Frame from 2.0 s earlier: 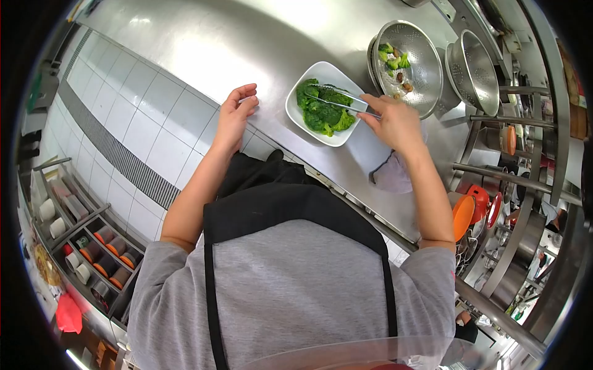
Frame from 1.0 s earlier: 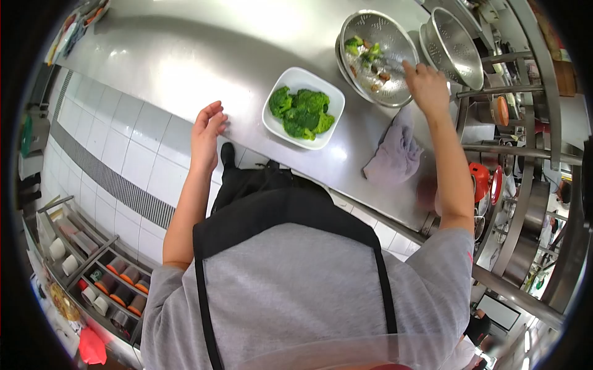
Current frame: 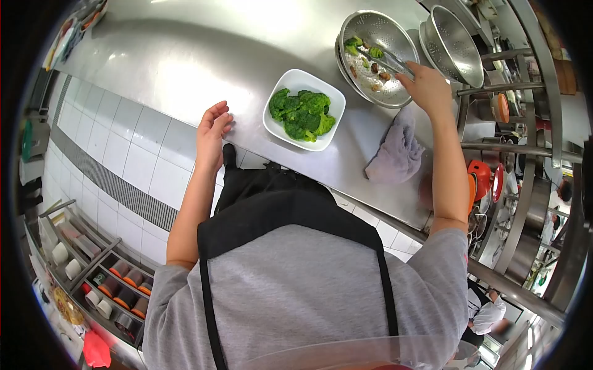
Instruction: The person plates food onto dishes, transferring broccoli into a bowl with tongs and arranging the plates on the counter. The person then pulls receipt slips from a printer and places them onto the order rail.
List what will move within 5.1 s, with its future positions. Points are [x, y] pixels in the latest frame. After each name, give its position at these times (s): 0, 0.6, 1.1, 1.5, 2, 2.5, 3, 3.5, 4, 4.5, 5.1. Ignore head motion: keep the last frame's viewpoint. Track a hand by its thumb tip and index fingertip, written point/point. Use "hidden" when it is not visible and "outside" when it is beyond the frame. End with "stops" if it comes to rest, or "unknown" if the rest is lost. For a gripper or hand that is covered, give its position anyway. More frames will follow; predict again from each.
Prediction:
metal tongs: [387, 61] [356, 112] [343, 133] [404, 72] [399, 61] [348, 118] [346, 124] [313, 102] [387, 63] [381, 72] [378, 84]
broccoli floret: [376, 52] [376, 52] [376, 52] [376, 52] [371, 47] [322, 105] [324, 100] hidden hidden hidden hidden
broccoli floret: [353, 44] [331, 90] [323, 104] hidden hidden hidden hidden hidden hidden hidden hidden
right hand: [397, 73]/[408, 66] [372, 134]/[374, 127] [351, 154]/[360, 142] [415, 92]/[425, 81] [415, 79]/[419, 66] [367, 134]/[364, 131] [360, 139]/[365, 125] [341, 112]/[344, 98] [393, 79]/[400, 68] [398, 88]/[399, 72] [395, 97]/[401, 93]

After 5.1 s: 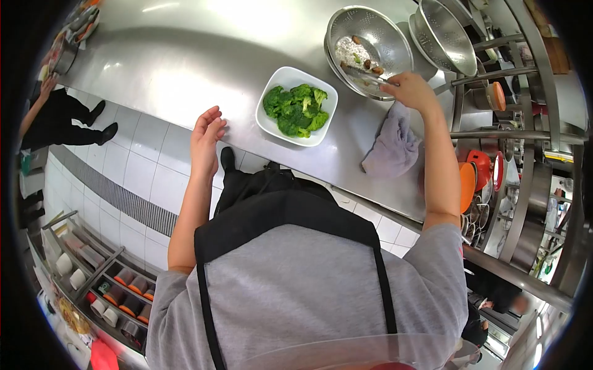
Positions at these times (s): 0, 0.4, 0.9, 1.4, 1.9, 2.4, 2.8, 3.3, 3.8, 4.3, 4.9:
metal tongs: [369, 77] [333, 102] [396, 77] [360, 93] [400, 65] [366, 88] [394, 56] [378, 52] [406, 80] [393, 78] [364, 91]
brown fried food piece: [345, 67] [300, 98] [296, 102] [296, 102] [296, 102] [296, 102] [296, 102] [296, 102] [296, 102] [296, 102] hidden
left hand: [217, 117]/[217, 106] [226, 114]/[226, 104] [257, 117]/[258, 105] stops
right hand: [386, 88]/[393, 84] [363, 113]/[367, 96] [415, 87]/[423, 80] [391, 108]/[391, 90] [415, 81]/[421, 70] [392, 100]/[394, 84] [408, 79]/[414, 65] [396, 65]/[400, 56] [418, 99]/[421, 79] [411, 86]/[416, 81] [386, 106]/[387, 87]

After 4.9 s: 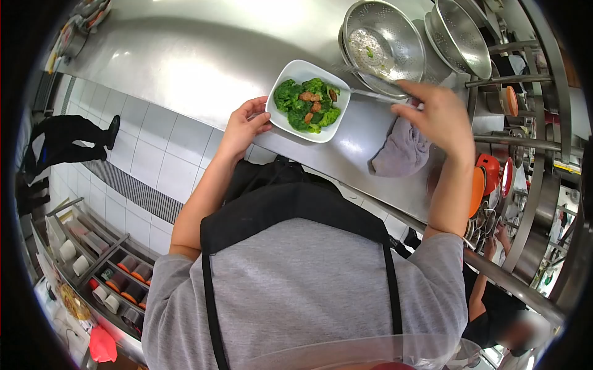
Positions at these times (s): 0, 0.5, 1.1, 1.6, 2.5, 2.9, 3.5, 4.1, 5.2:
metal tongs: [378, 89] [401, 83] [370, 85] [511, 218] hidden hidden hidden hidden hidden
white bowl of broccoli: [308, 101] [308, 101] [307, 102] [311, 111] [324, 264] [306, 308] outside outside [309, 246]
wooden clothespin: hidden hidden hidden hidden hidden [87, 305] [87, 305] [95, 327] [199, 306]
left hand: [268, 111]/[269, 98] [268, 112]/[268, 97] [268, 113]/[268, 98] [274, 127]/[282, 105] [323, 293]/[275, 263] [343, 294]/[310, 308] [275, 365]/[274, 365] outside [304, 221]/[316, 220]
right hand: [399, 106]/[401, 86] [419, 92]/[425, 85] [395, 103]/[399, 93] [506, 228]/[503, 233] [473, 14]/[466, 4] [166, 74]/[184, 70] [87, 308]/[87, 305] [95, 324]/[95, 323] [201, 301]/[203, 300]

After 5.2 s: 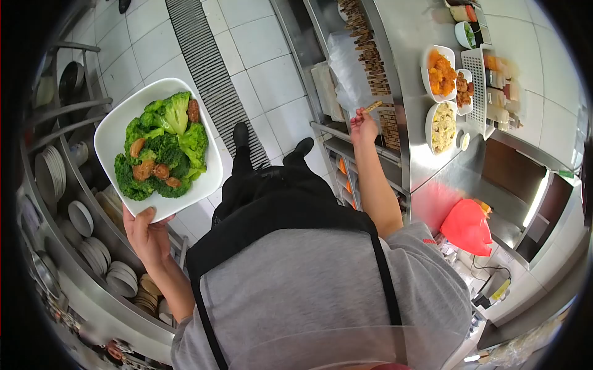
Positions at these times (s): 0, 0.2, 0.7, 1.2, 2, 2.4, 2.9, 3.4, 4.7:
white bowl of broccoli: [158, 150] [164, 142] [179, 128] [383, 110] [451, 173] [459, 174] stops
white bowl of fried rice: [442, 128] [442, 128] [442, 128] [446, 146] [477, 163] stops
white bowl of fried chicken: [464, 91] [464, 91] [464, 91] [464, 91] [464, 91] [464, 91] [475, 102] [480, 175] [471, 181]
white bowl of orange food: [440, 73] [440, 73] [440, 73] [440, 73] [440, 73] [440, 73] [440, 73] [454, 110] [461, 217]
left hand: [147, 206]/[138, 180] [150, 198]/[143, 173] [155, 188]/[147, 153] [364, 134]/[373, 101] [457, 175]/[458, 169] [467, 177]/[463, 169] [447, 118]/[432, 97] [443, 110]/[442, 84] [450, 209]/[444, 190]
right hand: [364, 108]/[362, 106] [374, 105]/[372, 103] [405, 142]/[402, 138] [438, 170]/[436, 162] [474, 176]/[472, 171] [480, 196]/[478, 191] [471, 115]/[465, 108] [470, 190]/[468, 183] [473, 209]/[468, 207]

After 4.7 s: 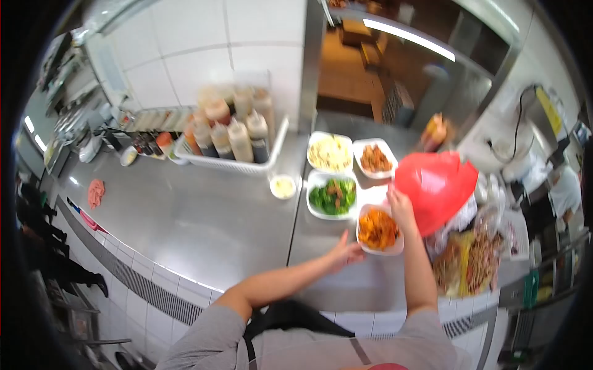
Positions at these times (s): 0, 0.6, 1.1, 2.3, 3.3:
printed order slip: hidden outside outside outside [127, 75]
left hand: [362, 242]/[345, 230] [186, 218]/[186, 224] stops
right hand: [389, 190]/[387, 194] [278, 38]/[281, 39] outside outside [131, 83]/[135, 79]

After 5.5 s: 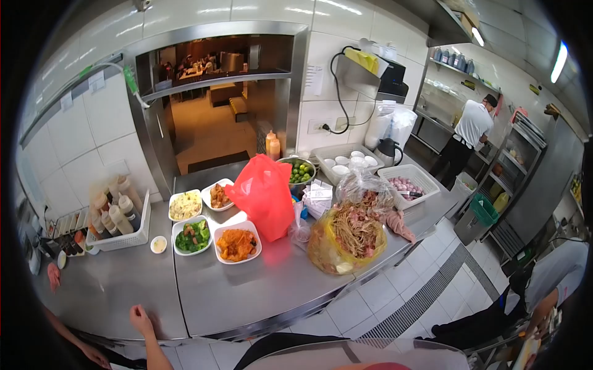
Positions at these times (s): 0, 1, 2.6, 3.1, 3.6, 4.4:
white receipt slip: [388, 52] [382, 52] hidden [270, 194] outside [289, 325]
small metal tool: hidden hidden hidden hidden [299, 242] [406, 181]
left hand: [138, 302]/[140, 305] [385, 46]/[376, 43] unknown
right hand: [351, 337]/[351, 337] [413, 246]/[409, 247] unknown

